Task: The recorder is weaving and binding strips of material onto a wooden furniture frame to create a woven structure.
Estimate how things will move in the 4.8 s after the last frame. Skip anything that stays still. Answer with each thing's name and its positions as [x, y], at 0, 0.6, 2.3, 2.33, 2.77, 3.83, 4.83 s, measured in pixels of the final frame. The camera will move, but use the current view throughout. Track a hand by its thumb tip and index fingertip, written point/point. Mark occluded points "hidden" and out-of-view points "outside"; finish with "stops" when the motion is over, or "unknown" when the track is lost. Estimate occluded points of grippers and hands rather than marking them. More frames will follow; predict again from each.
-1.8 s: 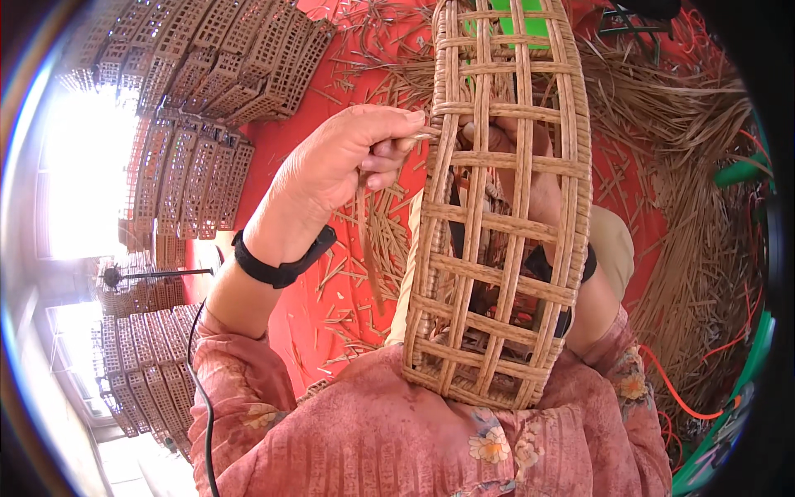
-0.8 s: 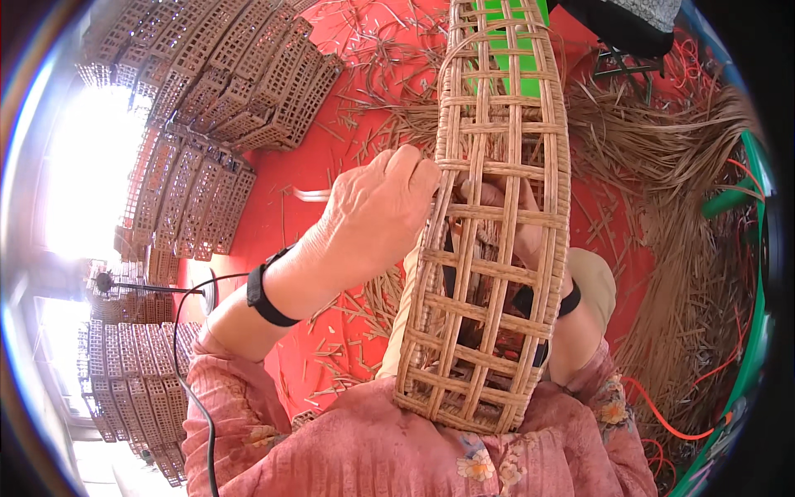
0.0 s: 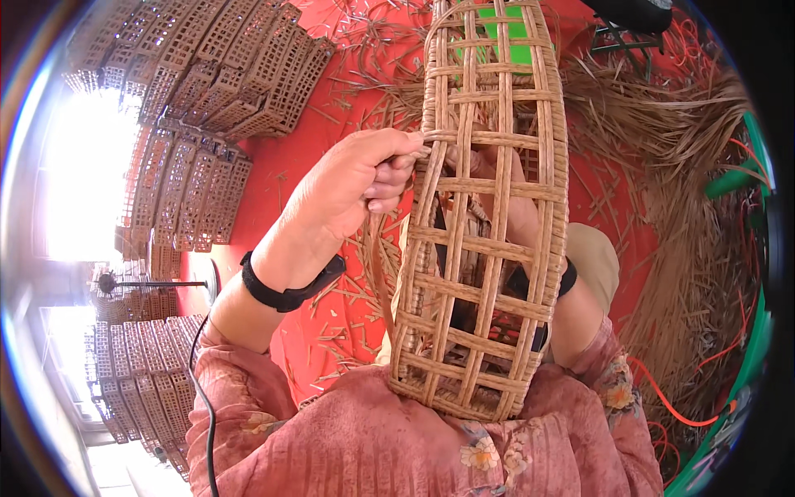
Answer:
woven lattice furniture frame: [487, 205] [492, 212] [451, 182] [451, 175] [469, 144] [500, 195] [493, 190]
short tan weaving strip: [375, 230] [405, 159] [467, 282] [470, 276] [481, 330] [521, 292] [500, 304]
left hand: [413, 132]/[388, 163] [393, 138]/[367, 183] [464, 273]/[454, 305] [471, 268]/[460, 301] [504, 240]/[495, 276] [514, 311]/[503, 321] [518, 260]/[530, 273]
right hand: [476, 144]/[457, 137] [488, 155]/[459, 152] [516, 157]/[506, 127] [520, 149]/[512, 119] [547, 117]/[535, 91] [520, 283]/[515, 294] [501, 325]/[510, 325]

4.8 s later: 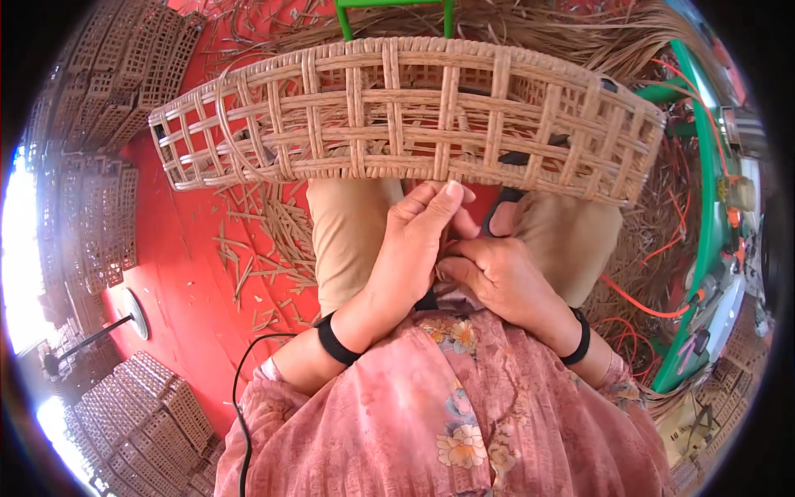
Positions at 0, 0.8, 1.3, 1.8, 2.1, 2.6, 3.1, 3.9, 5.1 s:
woven lattice furniture frame: [407, 114] [420, 98] [394, 94] [387, 85] [387, 83] [383, 87] [386, 88] [379, 82] [432, 79]
short tan weaving strip: [443, 242] [439, 252] [442, 230] [454, 214] [469, 205] [471, 205] [473, 203] [459, 212] [435, 221]
grey pneumatic staple gun: [723, 271] [723, 271] [723, 302] [626, 319] [491, 308] [447, 304] [397, 321] [439, 436] [744, 300]
left hand: [454, 187]/[469, 200] [433, 176]/[433, 190] [455, 170]/[452, 197] [461, 169]/[465, 189] [469, 170]/[478, 178] [473, 171]/[480, 187] [473, 173]/[479, 187] [465, 169]/[477, 165] [429, 150]/[442, 168]
right hand: [451, 265]/[459, 262] [710, 260]/[712, 257] [727, 288]/[737, 282] [625, 311]/[649, 284] [563, 296]/[570, 272] [556, 283]/[568, 260] [556, 283]/[568, 262] [612, 288]/[640, 248] [718, 276]/[722, 279]

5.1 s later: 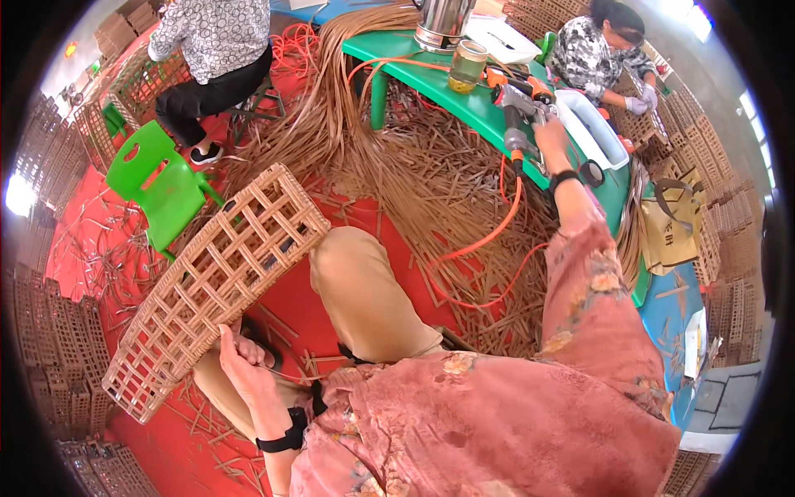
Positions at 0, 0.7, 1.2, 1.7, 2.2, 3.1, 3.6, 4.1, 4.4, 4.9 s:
woven lattice furniture frame: [211, 280] [203, 287] [203, 287] [203, 287] [203, 287] [203, 287] [203, 287] [203, 287] [203, 287] [206, 304]
short tan weaving strip: [255, 360] [240, 355] [235, 377] [241, 349] [257, 383] [246, 384] [199, 393] hidden hidden hidden
pink-handled snips: hidden hidden [252, 372] [266, 370] [229, 352] [231, 342] [232, 347] [437, 211] [562, 187] [577, 193]
left hand: [218, 329]/[237, 330] [242, 357]/[255, 351] [251, 373]/[277, 337] [252, 361]/[251, 347] [228, 356]/[246, 349] [231, 364]/[247, 356] [206, 407]/[223, 400] [203, 399]/[194, 395] [219, 336]/[201, 338] [232, 337]/[219, 345]
right hand: [532, 125]/[540, 120] [582, 174]/[588, 179] [313, 356]/[300, 335] [300, 371]/[275, 323] [282, 310]/[232, 291] [284, 303]/[235, 287] [282, 307]/[238, 291] [437, 216]/[459, 173] [541, 186]/[574, 181] [566, 197]/[583, 185]

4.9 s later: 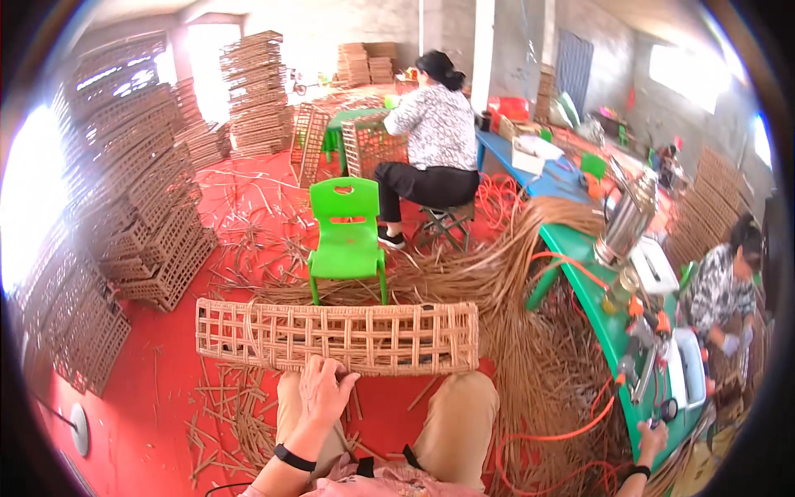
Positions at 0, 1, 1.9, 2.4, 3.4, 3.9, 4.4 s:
woven lattice furniture frame: [338, 338] [335, 337] [325, 342] [320, 337] [330, 378] [317, 386] [348, 316]
left hand: [353, 377]/[339, 373] [353, 377]/[345, 375] [353, 381]/[346, 378] [270, 341]/[264, 336] [192, 308]/[197, 320] [138, 364]/[149, 376] [212, 321]/[215, 333]
right hand: [644, 426]/[662, 420] [556, 376]/[573, 357] [510, 396]/[523, 377] [519, 320]/[525, 311] [469, 356]/[464, 357] [474, 388]/[474, 358] [465, 316]/[471, 289]

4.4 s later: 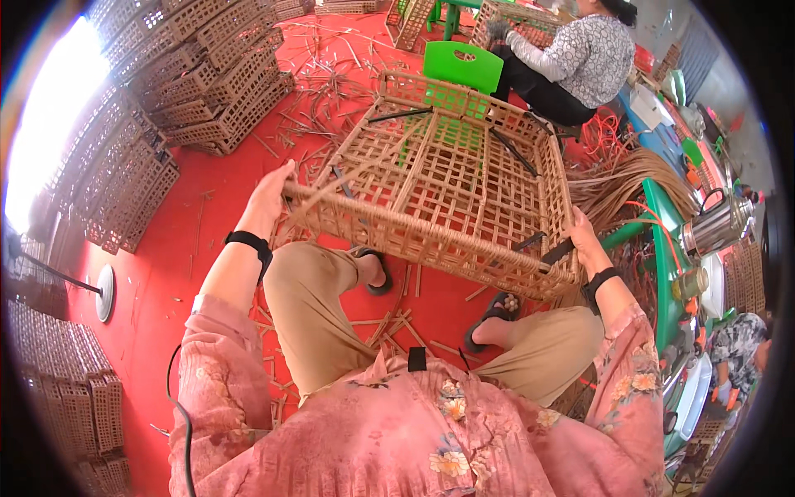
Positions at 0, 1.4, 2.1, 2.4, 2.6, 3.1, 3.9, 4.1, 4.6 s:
woven lattice furniture frame: [441, 186] [445, 211] stops
long tan weaving strip: [348, 176] [359, 177] [425, 171] [398, 151] [411, 150] [420, 166] [421, 180] [419, 177] [432, 162]
left hand: [289, 160]/[291, 174] [316, 178]/[324, 186] [428, 184]/[425, 192] [392, 136]/[389, 136] [407, 125]/[403, 128] [419, 144]/[412, 143] [418, 149]/[417, 154] [415, 147]/[418, 152] [430, 132]/[428, 136]
right hand: [562, 230]/[572, 205] [559, 230]/[568, 220] [564, 206]/[569, 198] [524, 151]/[526, 148] [471, 145]/[470, 146] [423, 152]/[424, 157] [431, 148]/[435, 149] [425, 151]/[433, 152] [430, 127]/[430, 136]

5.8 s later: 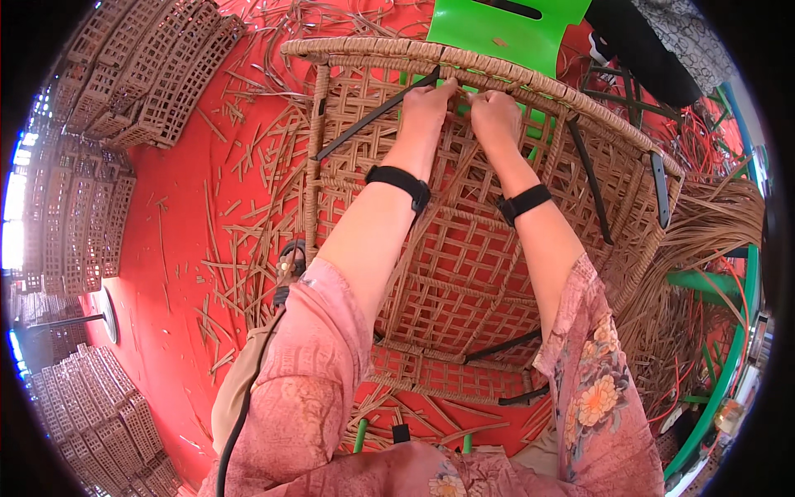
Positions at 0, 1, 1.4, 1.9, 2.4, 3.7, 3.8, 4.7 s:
long tan weaving strip: [450, 180] [446, 191] [443, 192] [448, 209] [451, 228] [428, 198] [428, 202] [417, 217]
left hand: [456, 84]/[458, 95] [446, 78]/[451, 90] [445, 78]/[450, 89] [448, 83]/[449, 96] [452, 120]/[454, 120] [436, 109]/[424, 123] [435, 110]/[424, 124] [418, 123]/[414, 132]
right hand: [472, 96]/[475, 109] [452, 89]/[466, 79] [447, 89]/[460, 79] [436, 73]/[438, 82] [444, 94]/[444, 90] [490, 294]/[505, 248] [540, 381]/[562, 331] [582, 462]/[616, 444]

